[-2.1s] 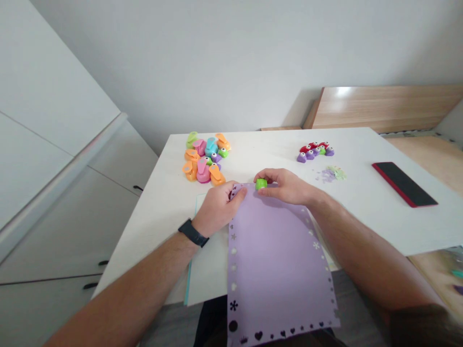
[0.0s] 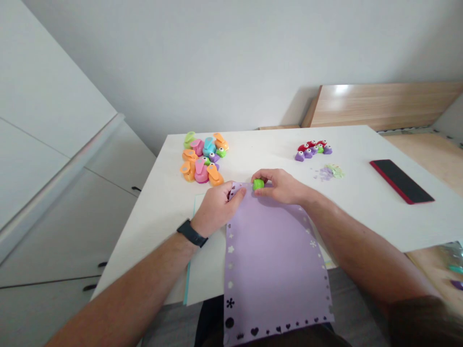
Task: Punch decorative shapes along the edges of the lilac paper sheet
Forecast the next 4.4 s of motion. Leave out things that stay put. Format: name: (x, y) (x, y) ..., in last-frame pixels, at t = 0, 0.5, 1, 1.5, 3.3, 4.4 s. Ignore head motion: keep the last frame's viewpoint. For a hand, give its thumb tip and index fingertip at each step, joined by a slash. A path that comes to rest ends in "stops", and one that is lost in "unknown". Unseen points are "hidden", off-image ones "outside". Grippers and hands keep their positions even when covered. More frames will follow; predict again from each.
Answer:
small green craft punch: (258, 184) (261, 178) (269, 165) (272, 163) (297, 160) (293, 158)
right hand: (256, 193)/(253, 187) (260, 186)/(256, 179) (268, 159)/(266, 166) (272, 152)/(270, 169) (297, 156)/(297, 166) (291, 159)/(293, 153)

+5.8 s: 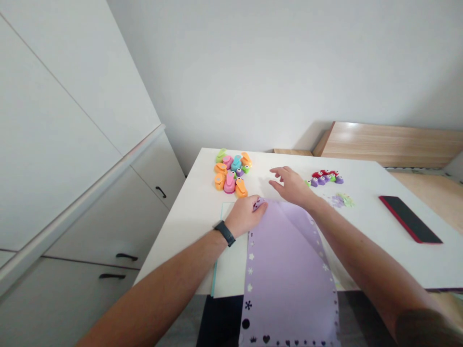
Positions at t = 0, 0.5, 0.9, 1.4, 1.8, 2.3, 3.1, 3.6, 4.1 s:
lilac paper sheet: (289, 272) (290, 273) (286, 272) (291, 267) (291, 265) (290, 260) stops
small purple craft punch: (241, 180) (242, 177) (267, 179) (285, 187) (287, 189) (283, 190) (283, 192) (282, 196) (282, 198)
right hand: (272, 181)/(271, 171) (243, 179)/(237, 178) (267, 181)/(266, 177) (288, 192)/(287, 185) (289, 190)/(288, 186) (285, 197)/(282, 185) (285, 199)/(280, 187) (284, 205)/(277, 193) (283, 207)/(275, 196)

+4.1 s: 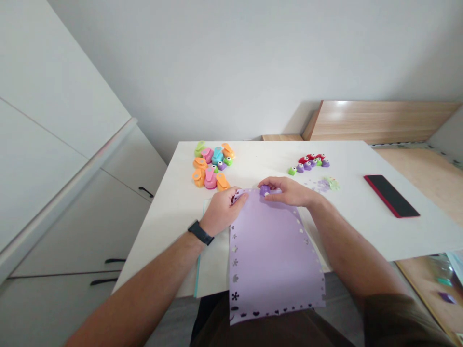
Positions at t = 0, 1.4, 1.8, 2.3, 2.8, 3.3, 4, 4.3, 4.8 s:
small purple craft punch: (265, 190) (265, 191) (265, 191) (264, 192) (264, 190) (266, 184) (271, 179) (273, 177) (279, 176)
right hand: (266, 199)/(258, 189) (265, 198)/(261, 193) (265, 198)/(260, 193) (263, 199)/(260, 194) (265, 198)/(260, 191) (267, 191)/(262, 185) (272, 176)/(267, 178) (276, 171)/(269, 177) (282, 165)/(273, 180)

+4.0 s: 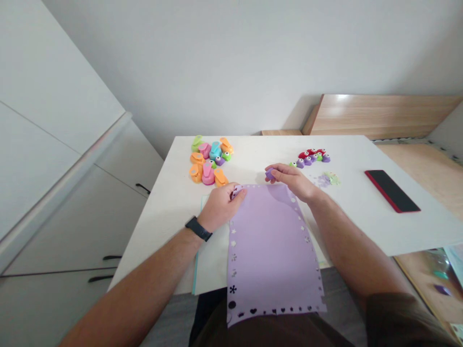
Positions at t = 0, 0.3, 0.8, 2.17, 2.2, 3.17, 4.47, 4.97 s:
small green craft punch: (292, 164) (292, 164) (292, 164) (292, 164) (292, 164) (292, 164) (292, 164) (300, 156)
small purple craft punch: (270, 174) (273, 173) (279, 171) (305, 168) (305, 168) hidden (291, 163) (292, 160)
right hand: (271, 171)/(266, 173) (276, 166)/(269, 173) (282, 160)/(273, 175) (298, 164)/(303, 167) (298, 164)/(303, 167) unknown

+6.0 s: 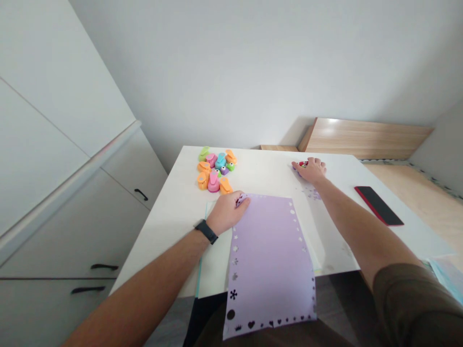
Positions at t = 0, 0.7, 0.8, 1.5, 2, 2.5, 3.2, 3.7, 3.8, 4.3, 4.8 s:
lilac paper sheet: (271, 262) (271, 263) (271, 264) (271, 261) (270, 265) (269, 262) (272, 256) stops
small purple craft punch: (225, 171) (225, 171) (225, 171) (225, 171) (224, 170) (236, 174) (267, 183) (273, 185) (273, 186) (272, 192) (271, 193)
right hand: (294, 163)/(308, 160) (295, 165)/(309, 159) (294, 165)/(309, 159) (257, 167)/(260, 155) (225, 175)/(223, 169) (237, 176)/(235, 172) (271, 183)/(270, 181) (273, 193)/(268, 181) (273, 193)/(268, 182) (273, 199)/(266, 189) (271, 200)/(265, 191)

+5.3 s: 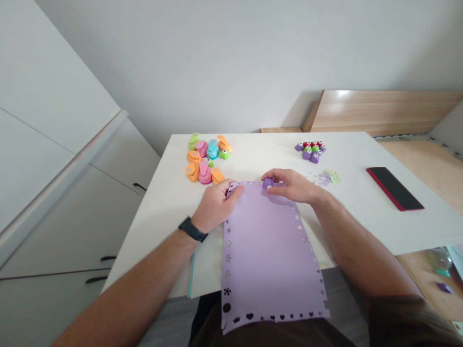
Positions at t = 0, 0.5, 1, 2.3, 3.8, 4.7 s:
small purple craft punch: (268, 183) (268, 184) (268, 183) (268, 183) (274, 168) (283, 163)
right hand: (267, 192)/(263, 183) (267, 192)/(263, 185) (267, 192)/(263, 184) (266, 191)/(263, 185) (276, 163)/(271, 169) (286, 151)/(278, 168)

